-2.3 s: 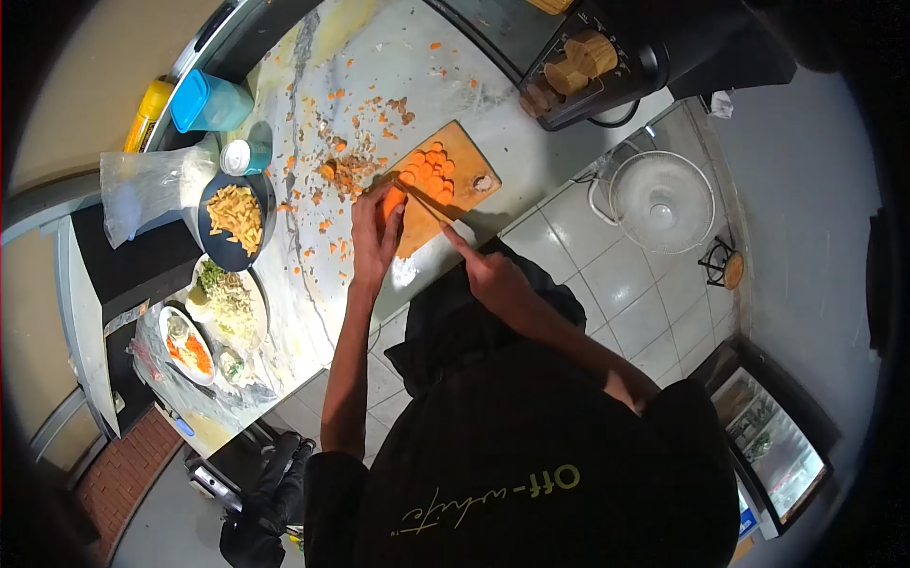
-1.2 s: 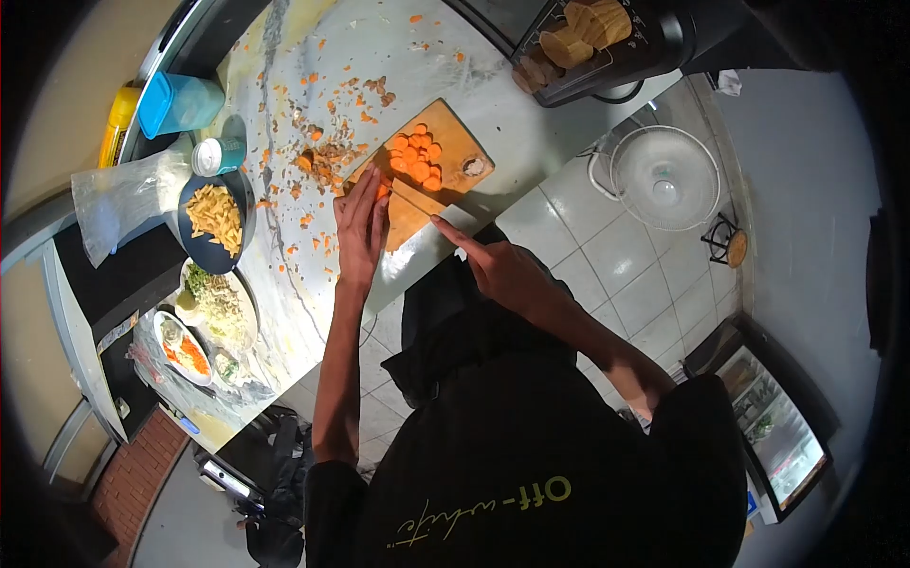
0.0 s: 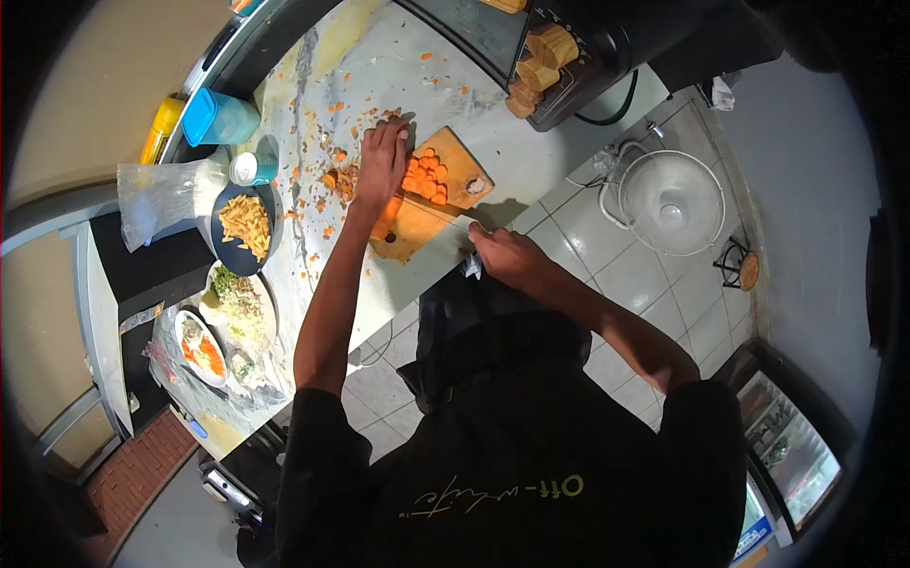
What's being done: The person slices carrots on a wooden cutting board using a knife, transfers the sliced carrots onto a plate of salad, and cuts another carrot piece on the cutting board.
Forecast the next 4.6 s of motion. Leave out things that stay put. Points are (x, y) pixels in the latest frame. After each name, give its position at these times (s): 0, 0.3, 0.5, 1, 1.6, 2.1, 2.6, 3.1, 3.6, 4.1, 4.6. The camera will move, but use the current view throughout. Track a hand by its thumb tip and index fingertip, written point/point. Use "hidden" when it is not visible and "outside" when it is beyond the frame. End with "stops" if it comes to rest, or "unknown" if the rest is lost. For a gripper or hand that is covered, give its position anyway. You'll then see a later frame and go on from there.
kitchen knife: (452, 217) (452, 216) (450, 219) (451, 216) (450, 217) (447, 217) (445, 220) (449, 231) (447, 225) (444, 232) (467, 202)
left hand: (404, 134)/(410, 121) (405, 134)/(398, 106) (405, 134)/(399, 106) (414, 124)/(417, 106) (425, 139)/(428, 120) (417, 145)/(418, 128) (391, 213)/(379, 199) (401, 224)/(385, 206) (404, 225)/(391, 208) (403, 226)/(388, 210) (400, 217)/(379, 200)
right hand: (484, 247)/(478, 229) (490, 244)/(477, 226) (491, 244)/(478, 225) (483, 237)/(485, 228) (483, 239)/(483, 227) (485, 242)/(484, 230) (484, 244)/(477, 224) (483, 261)/(488, 255) (472, 255)/(488, 257) (464, 256)/(479, 253) (484, 239)/(491, 254)

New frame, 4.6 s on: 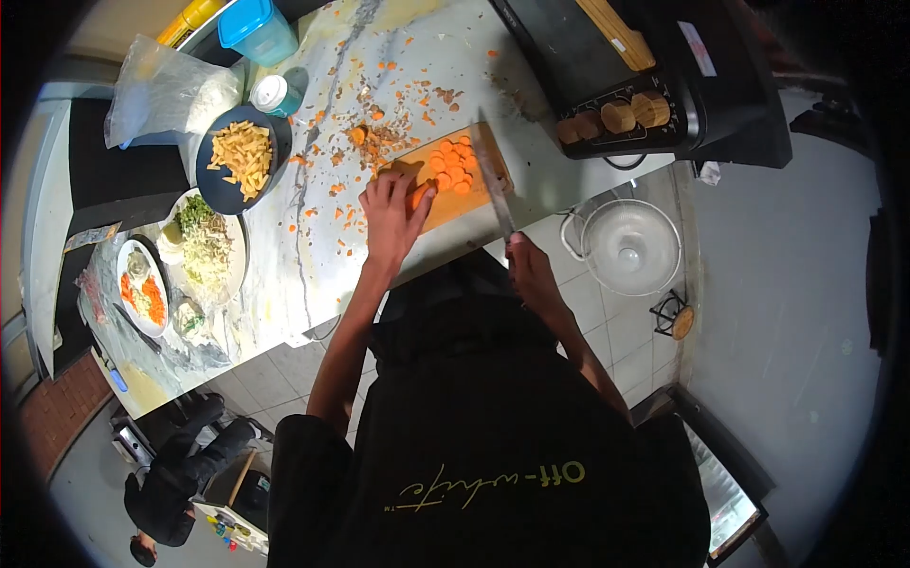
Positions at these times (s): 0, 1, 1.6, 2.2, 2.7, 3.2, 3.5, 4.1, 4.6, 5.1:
kitchen knife: (499, 200) (501, 201) (453, 222) (453, 229) (455, 229) (456, 225) (454, 218) (457, 212) (449, 213) (448, 213)
peeled carrot piece: (418, 197) (416, 201) (416, 200) (418, 201) (421, 201) (421, 199) (415, 207) (415, 207) (415, 207) (397, 223)
left hand: (432, 194)/(415, 172) (423, 185)/(438, 168) (424, 207)/(420, 186) (426, 207)/(423, 178) (427, 208)/(429, 183) (423, 193)/(428, 169) (443, 126)/(448, 107) (449, 126)/(455, 99) (418, 156)/(417, 127) (393, 241)/(394, 213)
right hand: (510, 238)/(506, 254) (511, 241)/(508, 255) (479, 266)/(475, 231) (475, 278)/(471, 237) (478, 279)/(473, 236) (483, 274)/(479, 230) (488, 271)/(475, 228) (498, 255)/(478, 221) (503, 260)/(475, 220) (486, 258)/(469, 218)

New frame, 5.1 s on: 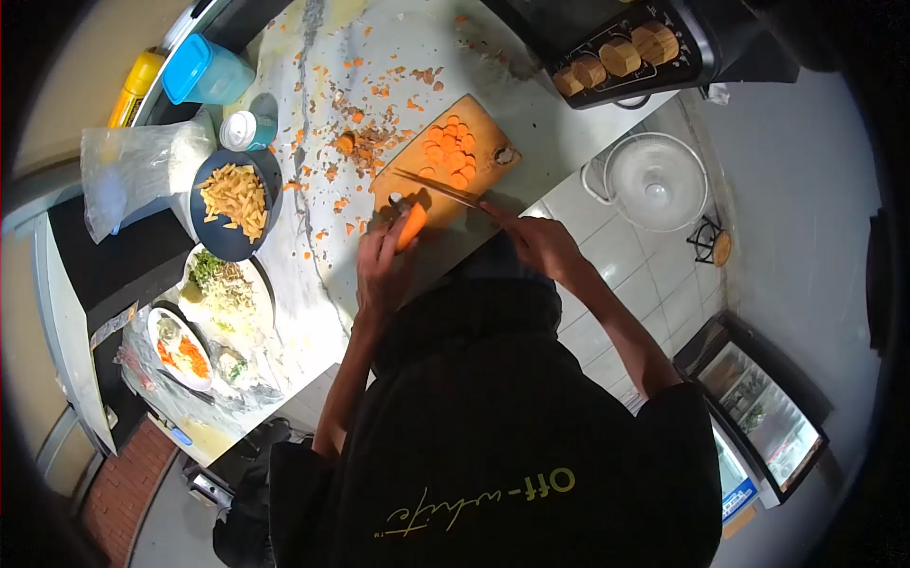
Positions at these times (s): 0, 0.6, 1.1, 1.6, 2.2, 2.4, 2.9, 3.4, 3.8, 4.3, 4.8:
kitchen knife: (462, 200) (491, 196) (465, 217) (495, 205) (471, 212) (464, 211) (462, 210) (461, 206) (460, 202) (455, 206) (460, 200)
peeled carrot piece: (411, 226) (416, 219) (418, 203) (415, 190) (415, 202) (417, 201) (419, 199) (421, 196) (423, 190) stops
left hand: (412, 244)/(405, 217) (423, 228)/(412, 201) (426, 206)/(415, 188) (415, 189)/(403, 172) (425, 206)/(410, 187) (426, 204)/(411, 187) (429, 206)/(409, 179) (428, 204)/(412, 176) (425, 196)/(414, 170) (426, 196)/(414, 166) (425, 194)/(416, 162)
right hand: (514, 238)/(485, 201) (532, 241)/(519, 207) (496, 259)/(491, 235) (526, 246)/(516, 219) (514, 246)/(493, 218) (512, 249)/(489, 221) (506, 247)/(480, 217) (509, 240)/(477, 214) (505, 236)/(475, 208) (499, 250)/(468, 213) (503, 240)/(473, 201)

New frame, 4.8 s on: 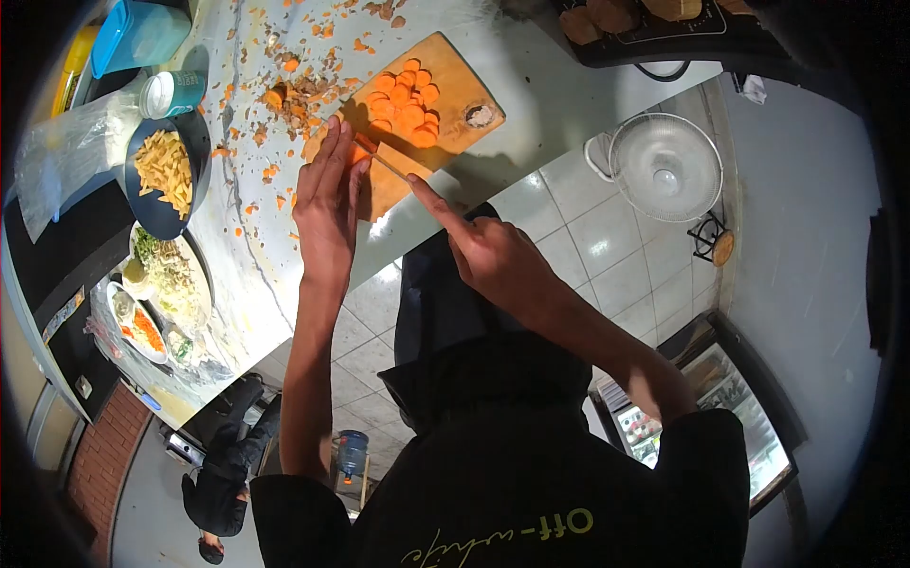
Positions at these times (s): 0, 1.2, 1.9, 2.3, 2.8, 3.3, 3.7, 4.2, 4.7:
peeled carrot piece: (360, 155) (346, 174) stops
left hand: (362, 164)/(349, 121) (360, 179)/(343, 150) (361, 179)/(345, 157) (363, 177)/(349, 155) stops
right hand: (462, 233)/(420, 179) (450, 240)/(414, 189) (454, 249)/(415, 186) (449, 245)/(416, 185) (453, 244)/(422, 186) (449, 248)/(420, 189) (450, 247)/(419, 189) (439, 242)/(408, 180) (455, 246)/(422, 189)

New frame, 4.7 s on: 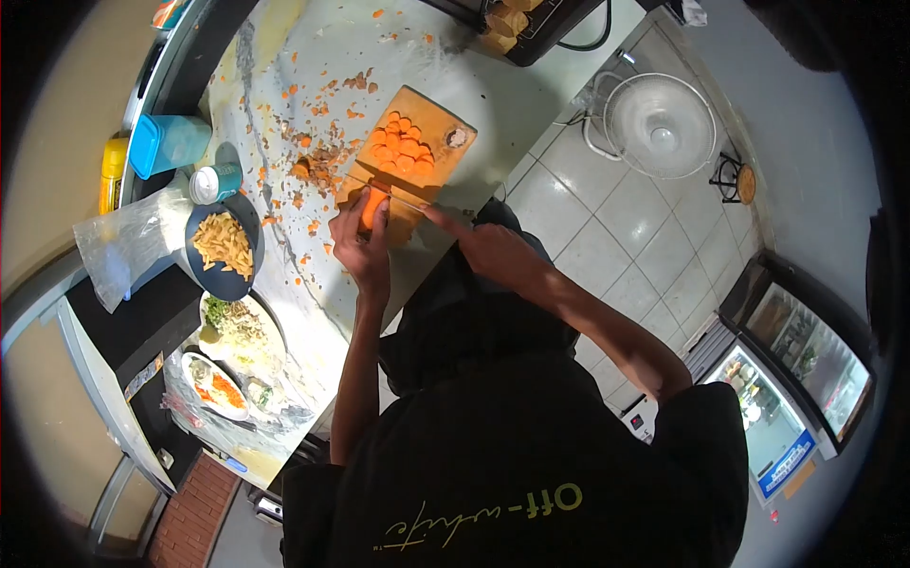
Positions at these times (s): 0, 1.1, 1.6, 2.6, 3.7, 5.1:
kitchen knife: (417, 207) (399, 195) (479, 198) (403, 81) (302, 145) (260, 399)
peeled carrot piece: (374, 207) (382, 212) (379, 204) (351, 246) (320, 352) (283, 441)
wooden cutting board: (407, 163) (407, 163) (407, 163) (401, 172) (341, 255) (267, 384)
pile of carrot slices: (401, 145) (401, 145) (401, 145) (406, 147) (349, 207) (279, 323)
left hand: (383, 207)/(367, 192) (388, 213)/(374, 199) (392, 203)/(370, 180) (359, 227)/(355, 245) (318, 324)/(325, 337) (269, 432)/(268, 419)
right hand: (471, 244)/(429, 205) (445, 232)/(415, 196) (507, 235)/(504, 209) (442, 123)/(451, 112) (342, 197)/(357, 182) (268, 404)/(256, 392)

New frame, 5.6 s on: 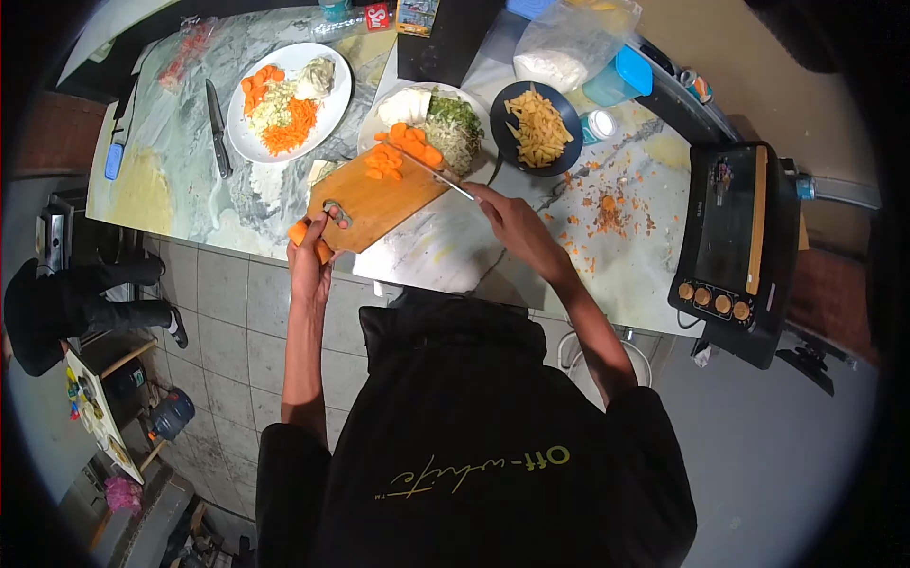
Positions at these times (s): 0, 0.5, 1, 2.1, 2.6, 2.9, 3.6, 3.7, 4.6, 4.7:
kitchen knife: (448, 182) (444, 183) (465, 161) (448, 113) (378, 72) (376, 75) (351, 130) (359, 140) (572, 251) (601, 281)
peeled carrot piece: (310, 241) (310, 235) (308, 241) (277, 293) (279, 339) (277, 350) (280, 357) (280, 361) (324, 349) (371, 324)
wooden cutting board: (380, 196) (378, 190) (377, 188) (341, 230) (314, 264) (304, 269) (309, 283) (310, 287) (399, 283) (454, 277)
pile of carrot slices: (402, 151) (412, 136) (406, 129) (371, 147) stops
single carrot slice: hidden (355, 93) (355, 93) (355, 93) (361, 103) (365, 111) (374, 125) (376, 126) hidden hidden
left hand: (325, 215)/(326, 209) (325, 208)/(328, 200) (324, 213)/(327, 201) (287, 263)/(293, 252) (277, 310)/(279, 300) (270, 322)/(274, 312) (274, 331)/(277, 318) (274, 333)/(277, 321) (335, 322)/(335, 306) (394, 298)/(393, 282)
right hand: (484, 206)/(468, 183) (474, 204)/(461, 186) (469, 181)/(475, 174) (468, 154)/(479, 155) (355, 88)/(357, 92) (360, 89)/(369, 86) (367, 155)/(377, 145) (364, 162)/(371, 153) (549, 268)/(544, 268) (583, 292)/(577, 290)

